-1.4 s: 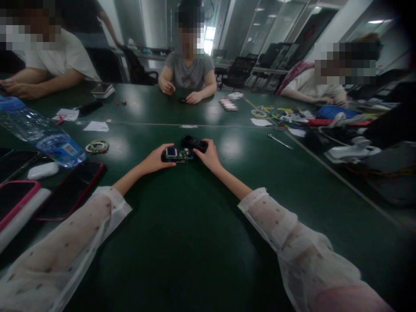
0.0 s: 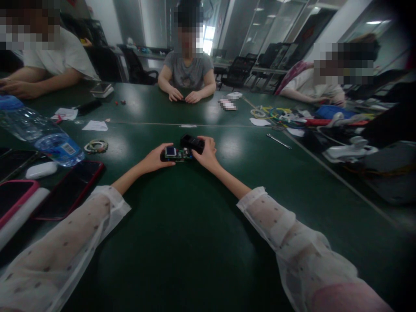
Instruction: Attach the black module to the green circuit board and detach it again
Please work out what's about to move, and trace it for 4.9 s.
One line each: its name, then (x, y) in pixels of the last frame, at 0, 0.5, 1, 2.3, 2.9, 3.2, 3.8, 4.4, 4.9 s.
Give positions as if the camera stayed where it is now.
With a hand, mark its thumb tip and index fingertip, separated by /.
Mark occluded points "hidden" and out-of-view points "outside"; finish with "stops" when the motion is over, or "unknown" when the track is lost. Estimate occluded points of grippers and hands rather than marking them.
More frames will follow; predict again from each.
black module cover: (192, 144) (192, 144) (192, 143) (181, 143) (177, 153) stops
right hand: (194, 151)/(198, 139) (194, 150)/(198, 139) (194, 150)/(199, 137) (187, 153)/(189, 136) (181, 163)/(181, 145) stops

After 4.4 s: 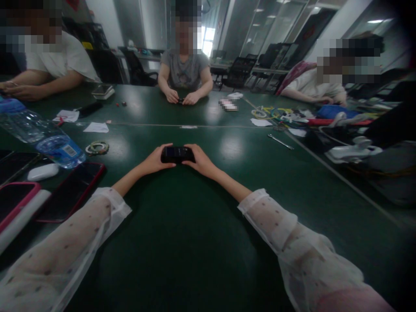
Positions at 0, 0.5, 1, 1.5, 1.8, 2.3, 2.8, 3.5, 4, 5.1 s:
black module cover: (178, 153) (179, 153) (184, 146) (182, 147) (194, 138) (196, 144) (196, 145) (181, 147) (177, 151) (178, 152)
right hand: (183, 163)/(183, 147) (184, 162)/(184, 146) (185, 156)/(189, 142) (185, 157)/(189, 143) (194, 145)/(201, 138) (197, 150)/(203, 141) (196, 151)/(202, 140) (186, 155)/(187, 139) (185, 158)/(182, 144) (184, 161)/(184, 147)

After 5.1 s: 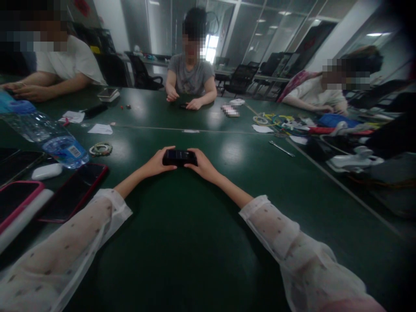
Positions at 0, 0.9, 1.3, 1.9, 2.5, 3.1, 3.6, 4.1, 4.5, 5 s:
black module cover: (180, 156) (183, 152) (195, 142) (198, 144) (196, 149) (196, 149) (184, 148) (182, 152) (182, 152) (180, 155)
right hand: (186, 165)/(186, 151) (187, 161)/(190, 147) (197, 150)/(205, 140) (199, 151)/(207, 142) (199, 155)/(204, 145) (199, 154)/(204, 144) (189, 158)/(192, 142) (188, 160)/(189, 145) (188, 161)/(188, 146) (187, 163)/(187, 149)

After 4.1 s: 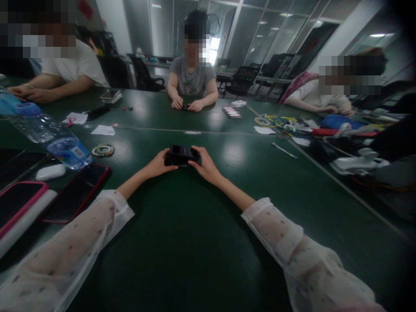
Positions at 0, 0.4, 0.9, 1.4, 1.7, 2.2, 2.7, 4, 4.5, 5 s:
black module cover: (185, 153) (184, 154) (182, 157) (182, 157) (183, 157) (183, 158) (184, 158) (200, 146) (200, 150) (202, 146)
right hand: (190, 162)/(191, 147) (190, 162)/(191, 148) (189, 165)/(189, 151) (188, 167)/(188, 152) (188, 167)/(189, 152) (189, 167)/(190, 154) (189, 167)/(190, 153) (200, 153)/(208, 144) (200, 156)/(208, 146) (203, 152)/(210, 143)

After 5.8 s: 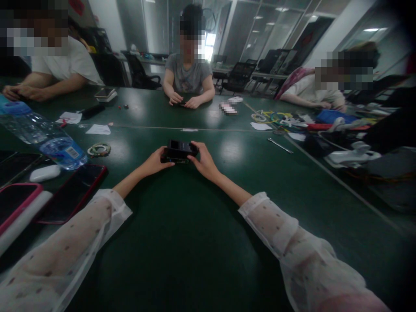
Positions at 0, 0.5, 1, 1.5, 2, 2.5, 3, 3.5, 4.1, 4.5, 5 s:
black module cover: (182, 148) (180, 153) (179, 155) (179, 156) (180, 154) (180, 154) (180, 154) (180, 154) (182, 152) (182, 152) (190, 143)
right hand: (189, 156)/(191, 141) (187, 160)/(187, 146) (186, 163)/(185, 149) (187, 163)/(185, 150) (186, 163)/(187, 149) (186, 163)/(186, 148) (186, 164)/(186, 148) (186, 164)/(187, 149) (187, 161)/(189, 145) (186, 160)/(189, 145) (192, 153)/(200, 139)

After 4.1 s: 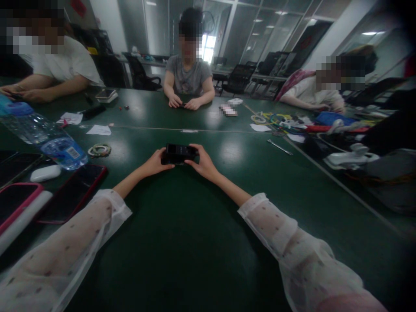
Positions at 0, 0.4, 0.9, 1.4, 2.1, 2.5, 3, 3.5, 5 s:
black module cover: (182, 153) (182, 153) (190, 143) (200, 141) (201, 145) (200, 147) (201, 147) (199, 141) (178, 156)
right hand: (186, 161)/(189, 146) (186, 161)/(189, 146) (191, 154)/(200, 140) (199, 150)/(209, 139) (201, 151)/(210, 144) (201, 153)/(211, 143) (201, 155)/(208, 144) (201, 148)/(208, 138) (184, 166)/(184, 150)

